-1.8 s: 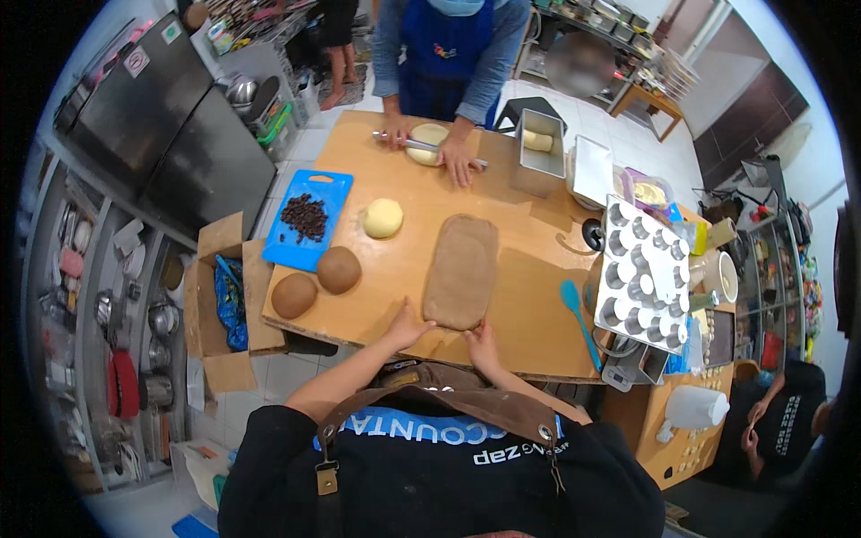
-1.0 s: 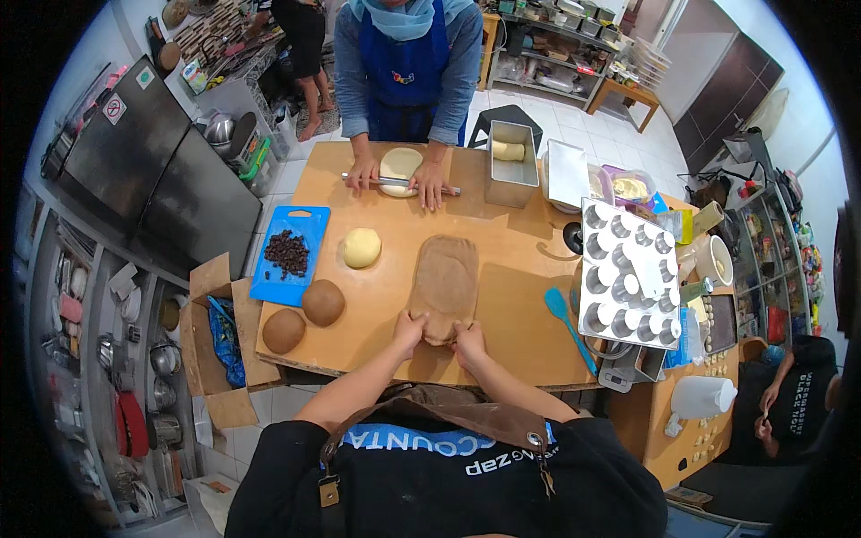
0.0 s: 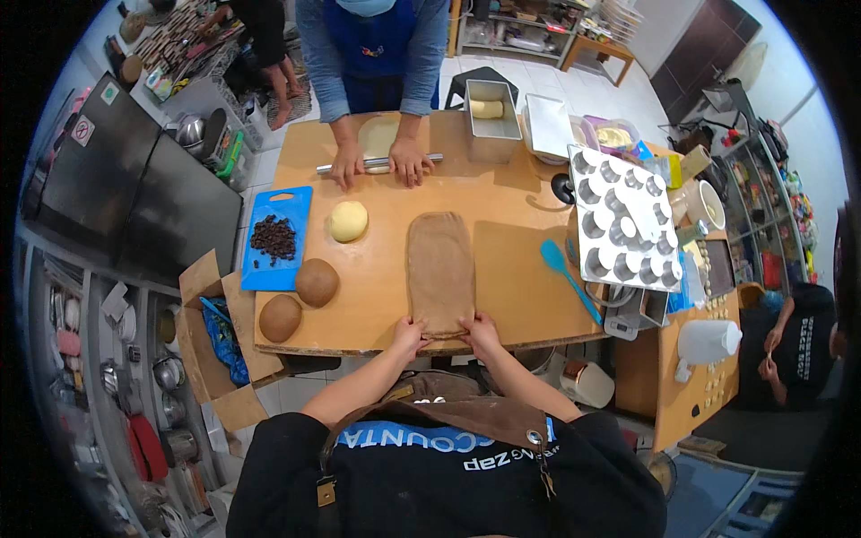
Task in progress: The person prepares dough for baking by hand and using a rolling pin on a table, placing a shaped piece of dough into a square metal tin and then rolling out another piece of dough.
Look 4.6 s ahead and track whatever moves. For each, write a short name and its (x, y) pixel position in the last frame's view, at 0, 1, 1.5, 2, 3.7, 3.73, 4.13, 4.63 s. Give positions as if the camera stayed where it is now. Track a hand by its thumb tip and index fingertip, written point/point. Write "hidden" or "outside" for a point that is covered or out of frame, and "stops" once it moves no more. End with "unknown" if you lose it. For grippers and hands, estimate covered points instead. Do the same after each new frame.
left hand: (428, 314)/(424, 313) (424, 357)/(426, 323) (422, 362)/(421, 325) (422, 363)/(422, 326) (424, 365)/(424, 327) (425, 364)/(425, 326) (431, 364)/(434, 328) (437, 366)/(443, 328)
right hand: (461, 314)/(466, 310) (465, 347)/(471, 324) (457, 353)/(469, 328) (445, 353)/(457, 331) (435, 357)/(443, 335) (436, 357)/(444, 335) (446, 357)/(455, 333) (449, 356)/(459, 331)

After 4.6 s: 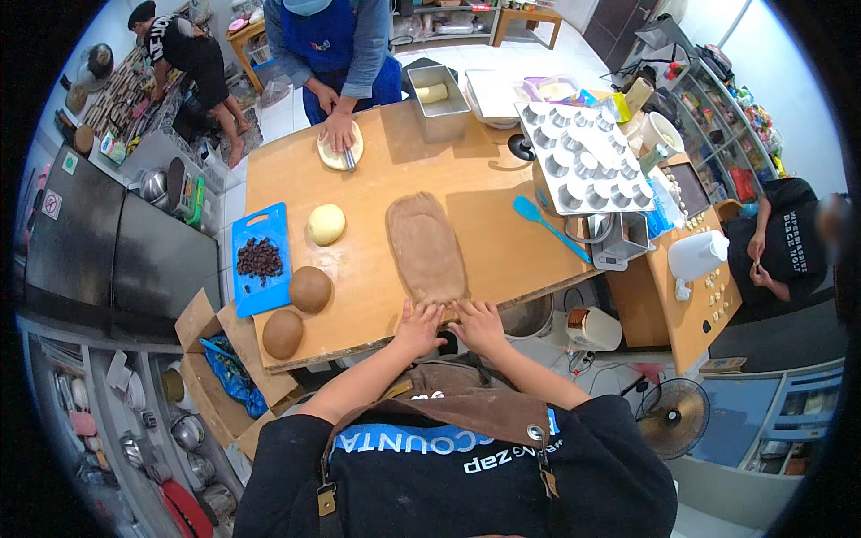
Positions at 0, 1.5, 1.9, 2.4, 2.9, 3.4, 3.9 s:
left hand: (445, 343)/(441, 305) (434, 295)/(423, 264) (430, 257)/(414, 230) (420, 228)/(406, 207) (414, 224)/(405, 204) (415, 231)/(400, 208) (433, 291)/(416, 259)
right hand: (455, 330)/(457, 303) (437, 294)/(442, 262) (430, 256)/(437, 223) (418, 220)/(425, 195) (415, 219)/(417, 198) (426, 222)/(432, 195) (439, 271)/(444, 240)

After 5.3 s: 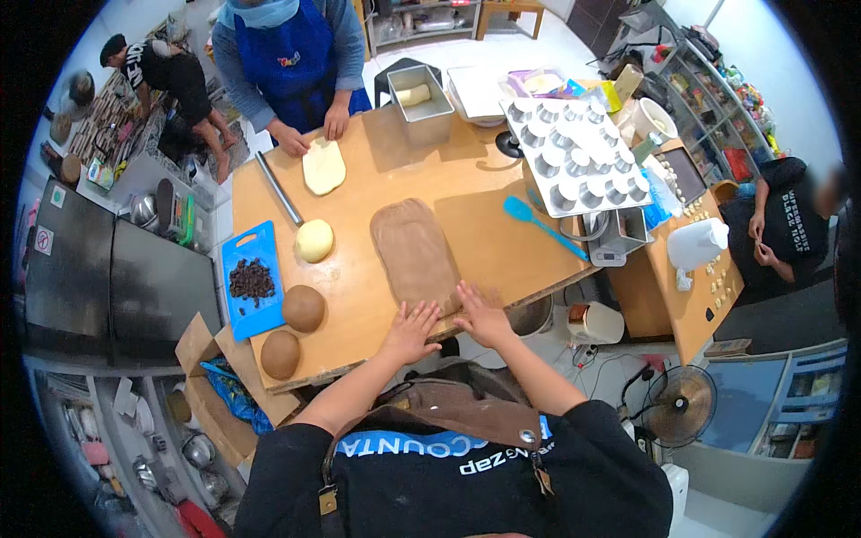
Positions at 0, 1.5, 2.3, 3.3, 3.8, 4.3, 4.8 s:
left hand: (441, 347)/(437, 309) (297, 375)/(280, 354) (287, 378)/(272, 359) (288, 375)/(273, 356) (273, 352)/(253, 333) (277, 289)/(263, 263) (276, 291)/(272, 270)
right hand: (457, 322)/(462, 289) (448, 326)/(453, 313) (421, 332)/(431, 321) (406, 339)/(422, 322) (426, 335)/(437, 311) (459, 349)/(476, 324) (456, 354)/(475, 331)

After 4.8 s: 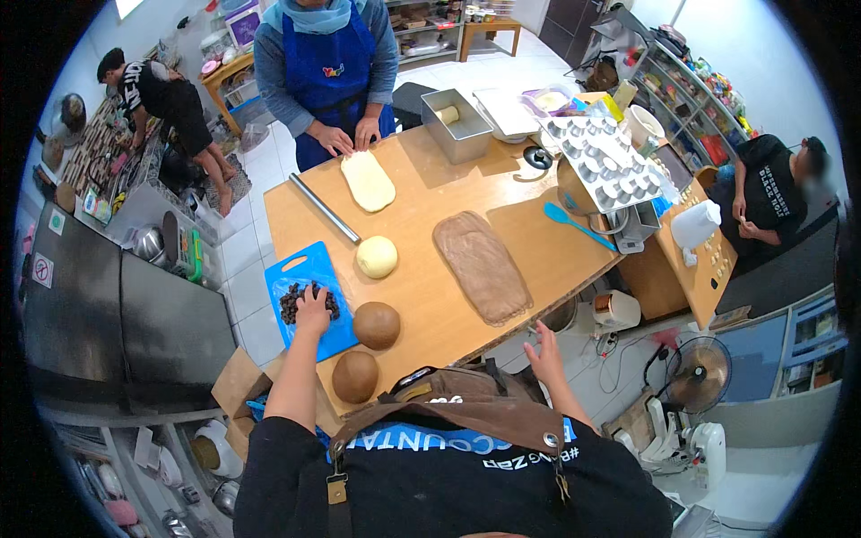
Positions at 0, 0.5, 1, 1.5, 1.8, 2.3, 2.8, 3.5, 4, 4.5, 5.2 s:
handful of dark chocolate pieces: hidden (320, 299) (309, 290) (469, 259) (483, 281) (469, 284) (468, 274) (465, 280) (461, 282) (459, 237) (455, 234)
left hand: (330, 314)/(323, 293) (322, 307)/(319, 298) (308, 286)/(304, 282) (468, 254)/(466, 251) (482, 279)/(478, 272) (471, 280)/(471, 281) (468, 273)/(464, 270) (461, 276)/(453, 271) (458, 282)/(451, 276) (439, 295)/(437, 295) (442, 296)/(442, 299)
right hand: (526, 346)/(541, 322) (527, 342)/(538, 318) (529, 323)/(535, 308) (478, 247)/(466, 251) (483, 273)/(475, 273) (446, 233)/(439, 229) (469, 261)/(458, 254) (472, 222)/(465, 221) (471, 232)/(466, 222) (441, 274)/(432, 268) (460, 233)/(459, 233)

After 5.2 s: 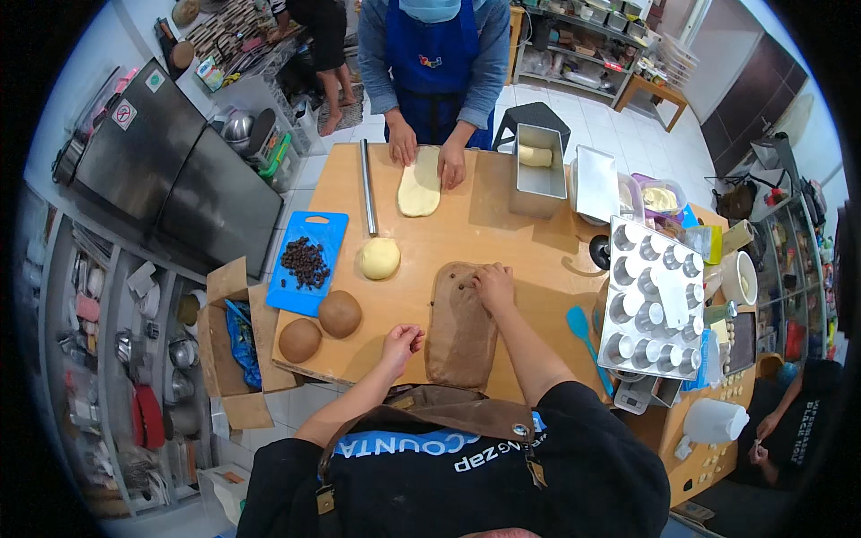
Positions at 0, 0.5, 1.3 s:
left hand: (415, 327)/(415, 329) (426, 316)/(425, 316) (399, 284)/(400, 277)
right hand: (475, 281)/(474, 280) (478, 294)/(485, 270) (491, 311)/(498, 294)

